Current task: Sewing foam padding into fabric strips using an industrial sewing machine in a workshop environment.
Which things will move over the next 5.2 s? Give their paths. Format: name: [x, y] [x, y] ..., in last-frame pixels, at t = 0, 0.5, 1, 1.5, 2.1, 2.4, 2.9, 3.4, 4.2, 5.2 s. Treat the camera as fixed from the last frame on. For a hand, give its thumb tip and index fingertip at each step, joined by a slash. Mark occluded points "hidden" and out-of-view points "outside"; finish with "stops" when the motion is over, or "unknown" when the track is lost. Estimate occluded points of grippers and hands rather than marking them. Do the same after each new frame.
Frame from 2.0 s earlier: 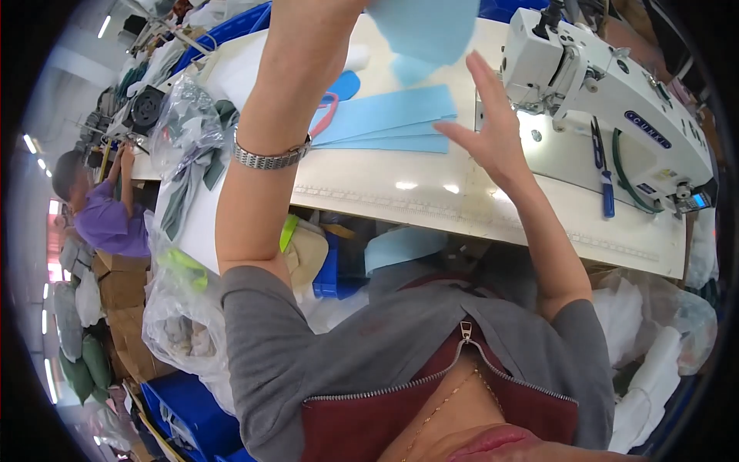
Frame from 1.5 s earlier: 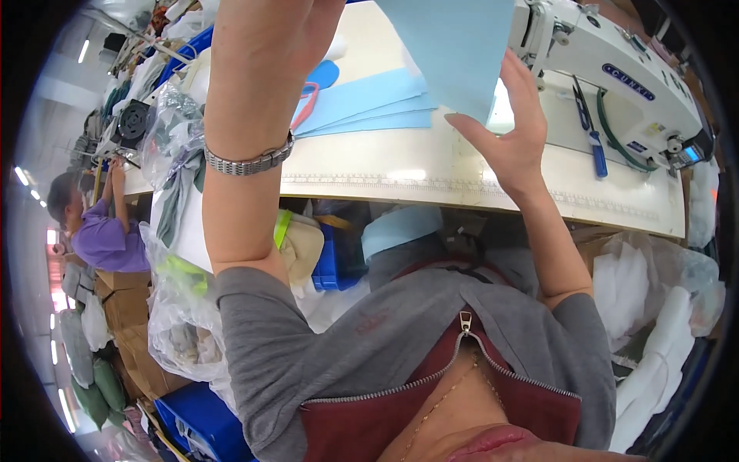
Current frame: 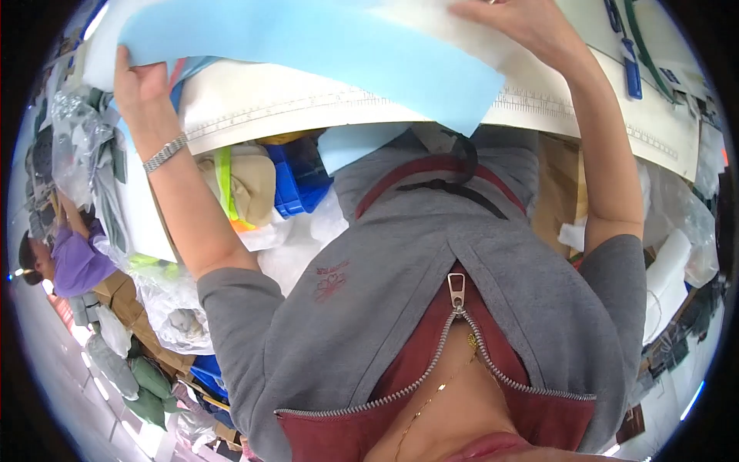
light blue fabric strip with white foam padding: [318, 49] [299, 46] [305, 47] [297, 48] [297, 22] [288, 21] [274, 22] [248, 31] [277, 29] [271, 31]
left hand: [121, 47]/[134, 28] [118, 55]/[129, 36] [120, 58]/[106, 64] [423, 63]/[420, 51] [449, 15]/[437, 6] [449, 21]/[447, 4] [449, 18]/[444, 12] outside outside outside
right hand: [456, 13]/outside [457, 124]/[466, 93] [479, 63]/[488, 44] [496, 27]/[502, 22] [513, 27]/outside [508, 48]/outside [479, 84]/[472, 56] [511, 63]/[519, 23] [504, 24]/[492, 12] [493, 15]/[488, 5]

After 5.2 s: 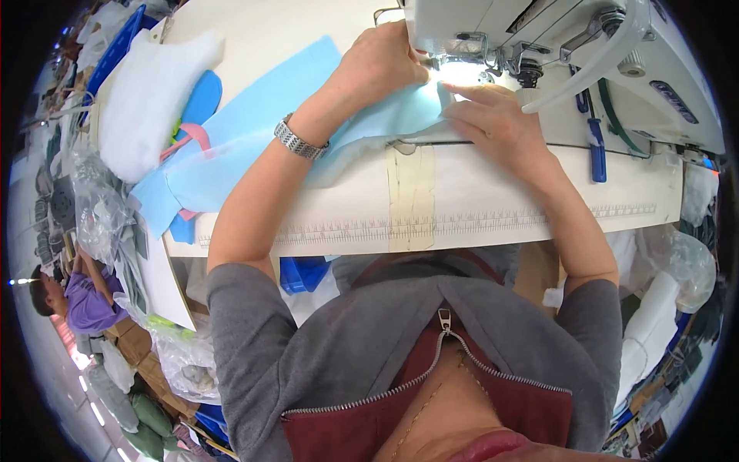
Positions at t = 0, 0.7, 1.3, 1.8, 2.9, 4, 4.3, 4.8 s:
light blue fabric strip with white foam padding: [268, 156] [269, 149] [280, 150] [281, 150] [282, 150] [285, 138] [272, 128] [274, 140]
left hand: [418, 75]/[412, 58] [420, 65]/[409, 50] [419, 124]/[429, 105] [416, 126]/[434, 112] [423, 104]/[433, 95] [410, 118]/[433, 112] [406, 88]/[426, 83] [379, 75]/[387, 58]
right hand: [460, 123]/[455, 112] [463, 114]/[454, 103] [457, 112]/[452, 99] [487, 114]/[468, 108] [484, 119]/[465, 112] [476, 114]/[460, 112] [468, 99]/[466, 90] [480, 95]/[470, 86]

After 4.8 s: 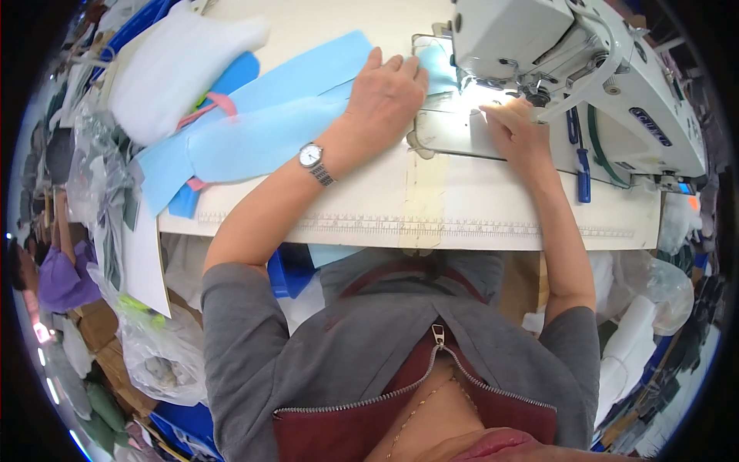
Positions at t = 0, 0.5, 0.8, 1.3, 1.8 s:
light blue fabric strip with white foam padding: [298, 129] [298, 163] [348, 243] [345, 310] [340, 230]
left hand: [406, 88]/[416, 75] [395, 156]/[426, 132] [362, 253]/[367, 206] [299, 277]/[295, 265] [301, 254]/[309, 243]
right hand: [489, 120]/[481, 111] [459, 147]/[440, 126] [425, 252]/[406, 222] [369, 381]/[328, 322] [408, 202]/[391, 191]

